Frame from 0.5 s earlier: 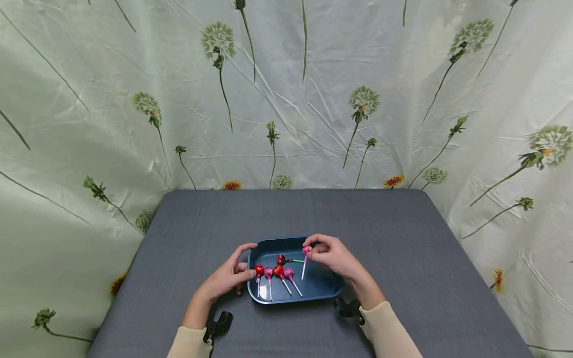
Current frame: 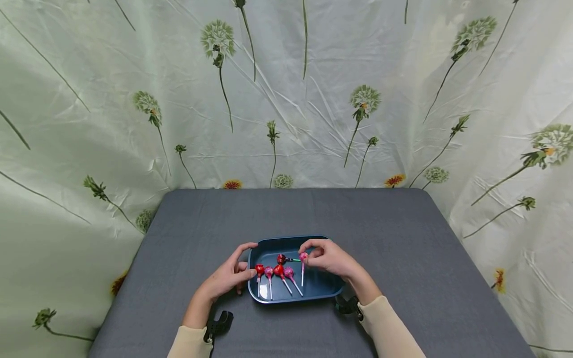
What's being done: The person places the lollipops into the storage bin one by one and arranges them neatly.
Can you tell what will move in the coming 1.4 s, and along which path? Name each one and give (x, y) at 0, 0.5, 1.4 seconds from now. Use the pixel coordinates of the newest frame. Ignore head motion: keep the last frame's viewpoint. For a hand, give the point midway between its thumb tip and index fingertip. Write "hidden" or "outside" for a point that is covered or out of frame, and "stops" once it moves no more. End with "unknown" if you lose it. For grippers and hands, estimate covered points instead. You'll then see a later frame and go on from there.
pink lollipop with white stick: (304, 262) (299, 267) (298, 272)
right hand: (299, 261) (296, 267) (293, 272)

